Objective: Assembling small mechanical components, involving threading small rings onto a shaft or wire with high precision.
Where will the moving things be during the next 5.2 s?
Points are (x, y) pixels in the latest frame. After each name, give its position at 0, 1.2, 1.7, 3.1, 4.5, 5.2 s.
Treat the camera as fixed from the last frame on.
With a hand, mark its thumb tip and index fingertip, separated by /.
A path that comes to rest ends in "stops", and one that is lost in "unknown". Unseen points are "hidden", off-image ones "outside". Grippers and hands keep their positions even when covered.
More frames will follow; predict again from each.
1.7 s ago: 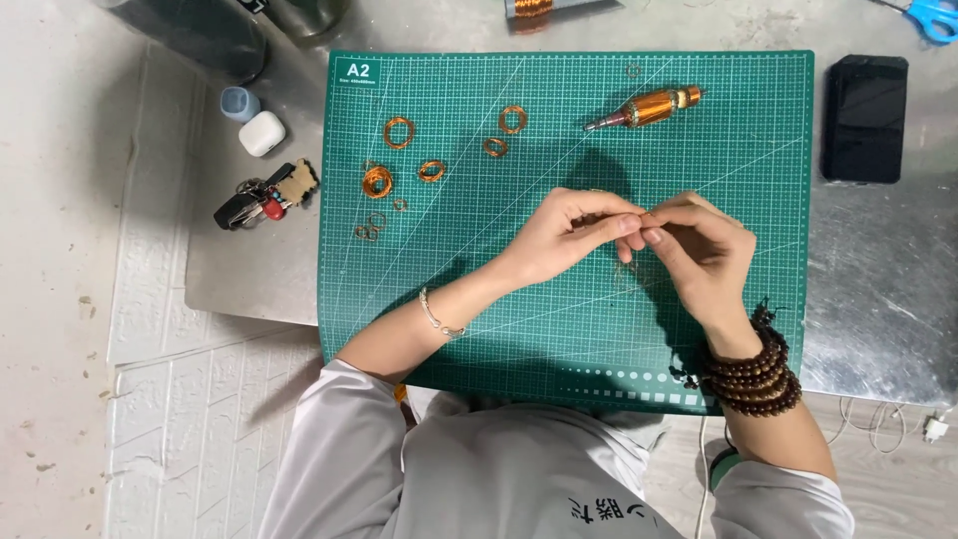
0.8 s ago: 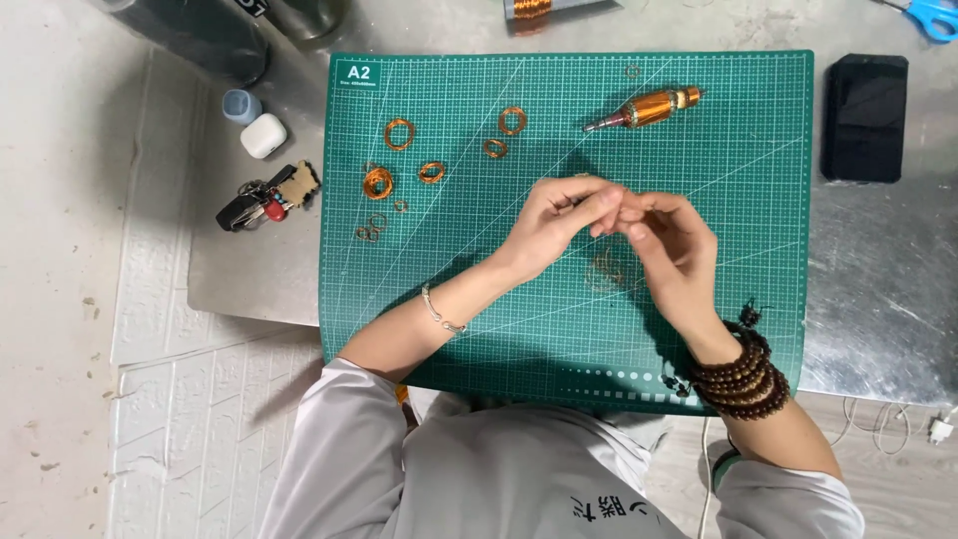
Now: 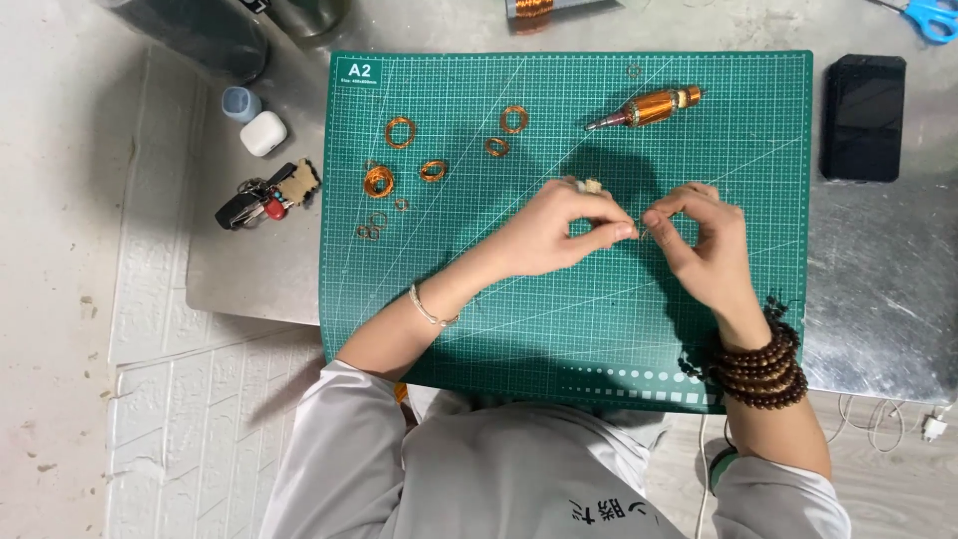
thin copper wire with small coil: (641, 229) (630, 178) (629, 198) (628, 200) (643, 251) (601, 149)
left hand: (625, 226)/(635, 234) (624, 200)/(642, 179) (619, 211)/(648, 211) (618, 215)/(627, 208) (633, 261)/(646, 263) (594, 172)/(601, 147)
right hand: (648, 210)/(642, 224) (619, 237)/(604, 249) (632, 219)/(628, 228) (651, 244)/(644, 260) (686, 229)/(679, 238) (703, 237)/(696, 256)

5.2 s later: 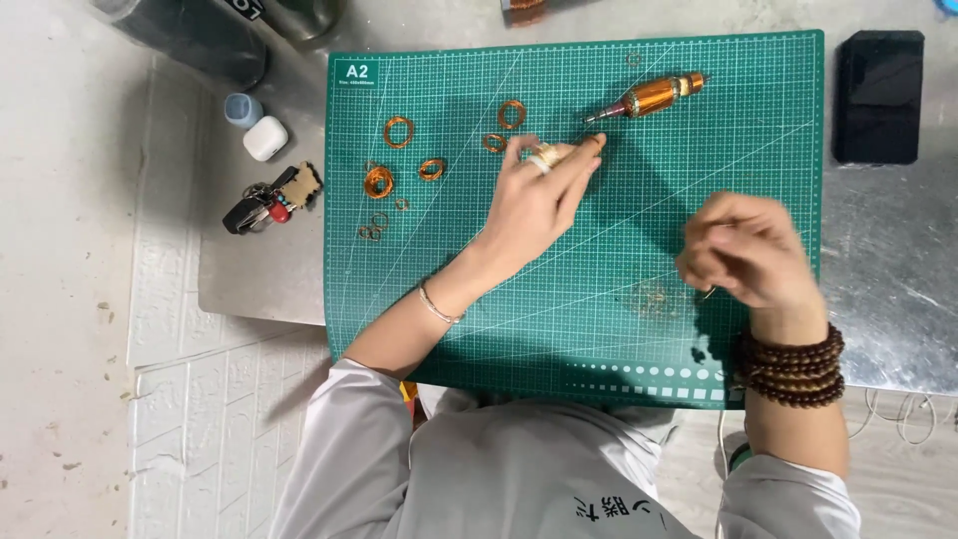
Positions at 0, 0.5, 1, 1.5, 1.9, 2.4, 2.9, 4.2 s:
thin copper wire with small coil: (599, 144) (593, 146) (635, 211) (638, 218) (640, 213) (632, 205) (625, 233) (627, 197)
left hand: (593, 167)/(599, 141) (589, 161)/(613, 145) (630, 220)/(658, 222) (633, 223)/(651, 241) (633, 218)/(645, 235) (623, 204)/(636, 225) (617, 238)/(631, 244) (619, 210)/(637, 201)
right hand: (706, 232)/(698, 251) (615, 252)/(595, 243) (646, 224)/(643, 199) (638, 232)/(637, 210) (643, 218)/(636, 216) (639, 211)/(632, 222) (635, 230)/(628, 241) (595, 247)/(592, 252)

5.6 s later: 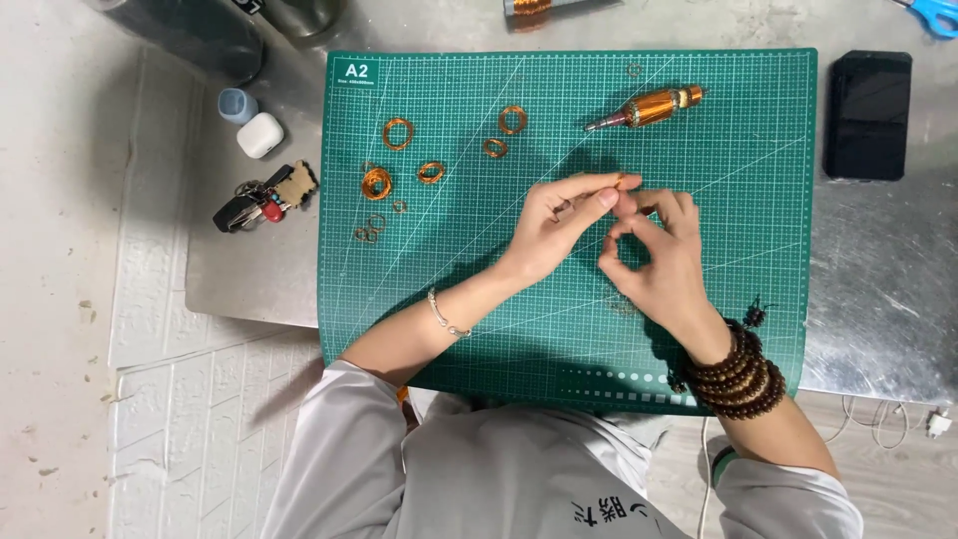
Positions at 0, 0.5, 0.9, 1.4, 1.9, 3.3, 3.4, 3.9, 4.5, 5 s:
thin copper wire with small coil: (620, 181) (612, 175) (590, 158) (606, 182) (646, 215) (649, 236) (652, 235) (640, 228) (616, 176) (616, 177)
left hand: (614, 198)/(634, 178) (608, 191)/(632, 174) (580, 174)/(608, 155) (595, 190)/(625, 186) (626, 230)/(658, 225) (595, 229)/(610, 227) (598, 225)/(612, 224) (619, 236)/(645, 233) (602, 197)/(619, 177) (611, 197)/(636, 176)
right hand: (614, 239)/(617, 242) (640, 220)/(642, 221) (632, 216)/(622, 209) (648, 211)/(643, 196) (660, 195)/(655, 196) (667, 213)/(670, 218) (675, 208)/(677, 211) (617, 242)/(605, 226) (632, 218)/(616, 223) (620, 219)/(600, 221)

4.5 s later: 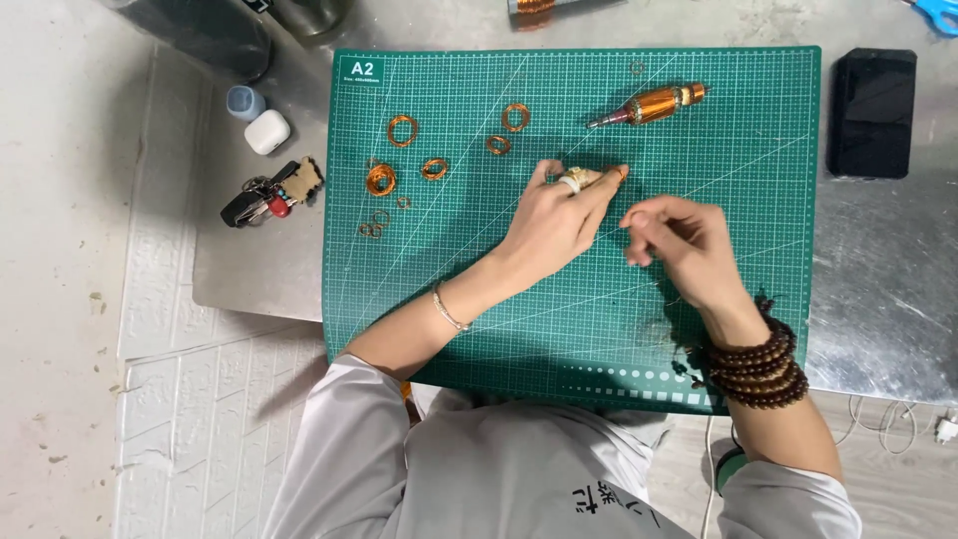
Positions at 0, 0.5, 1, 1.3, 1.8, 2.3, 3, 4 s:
thin copper wire with small coil: (620, 175) (619, 175) (628, 196) (619, 168) (601, 169) (592, 164) (595, 165) (647, 247)
left hand: (606, 196)/(623, 176) (615, 195)/(639, 174) (615, 209)/(633, 199) (615, 191)/(636, 169) (590, 174)/(619, 169) (584, 177)/(613, 170) (587, 180)/(613, 170) (630, 249)/(653, 253)
right hand: (636, 217)/(620, 222) (624, 217)/(604, 220) (663, 216)/(648, 228) (613, 234)/(603, 241) (626, 228)/(617, 225) (642, 213)/(634, 217) (609, 242)/(609, 235) (647, 215)/(635, 230)

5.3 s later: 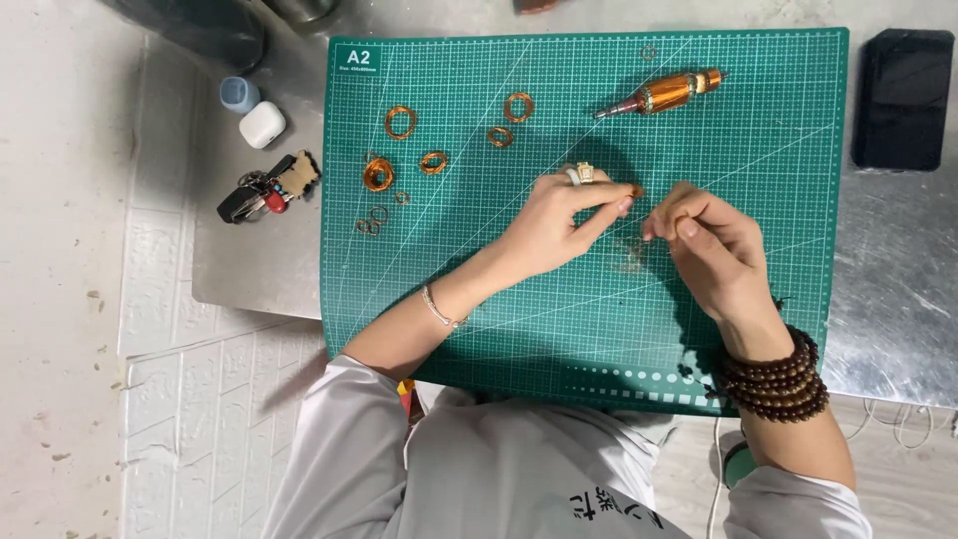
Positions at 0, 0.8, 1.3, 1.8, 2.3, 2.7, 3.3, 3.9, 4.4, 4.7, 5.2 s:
thin copper wire with small coil: (635, 193) (629, 182) (637, 230) (635, 186) (625, 178) (627, 182) (645, 225) (647, 252) (646, 234) (648, 237) (635, 190)
left hand: (621, 203)/(642, 190) (620, 199)/(648, 184) (625, 230)/(640, 246) (633, 211)/(643, 194) (622, 198)/(640, 176) (625, 200)/(639, 179) (636, 237)/(657, 238) (637, 258)/(658, 268) (634, 244)/(653, 253) (635, 242)/(653, 251) (627, 204)/(647, 191)
right hand: (680, 220)/(665, 241) (623, 242)/(610, 252) (651, 227)/(644, 244) (640, 230)/(633, 231) (630, 219)/(618, 233) (646, 207)/(630, 215) (649, 228)/(640, 213) (645, 265)/(646, 264) (655, 238)/(637, 245) (655, 237)/(639, 244) (658, 201)/(647, 191)

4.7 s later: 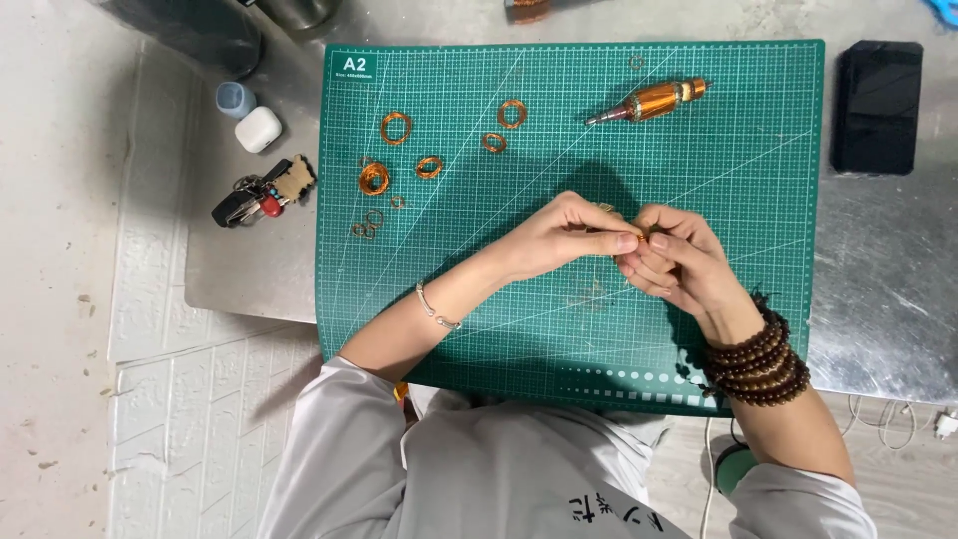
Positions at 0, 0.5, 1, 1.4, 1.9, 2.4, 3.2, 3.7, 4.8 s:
thin copper wire with small coil: (642, 237) (628, 191) (599, 163) (607, 168) (606, 176) (605, 178) (601, 172) (593, 169) (592, 166)
left hand: (629, 241)/(647, 250) (621, 204)/(640, 191) (603, 182)/(619, 161) (609, 186)/(625, 166) (609, 194)/(618, 179) (611, 191)/(615, 175) (612, 186)/(610, 168) (611, 183)/(611, 164) (602, 177)/(601, 160)
right hand: (648, 236)/(633, 243) (651, 202)/(640, 193) (635, 214)/(620, 216) (649, 207)/(634, 206) (658, 206)/(648, 210) (611, 210)/(613, 213) (600, 226)/(602, 228) (626, 219)/(613, 229) (614, 219)/(600, 188)

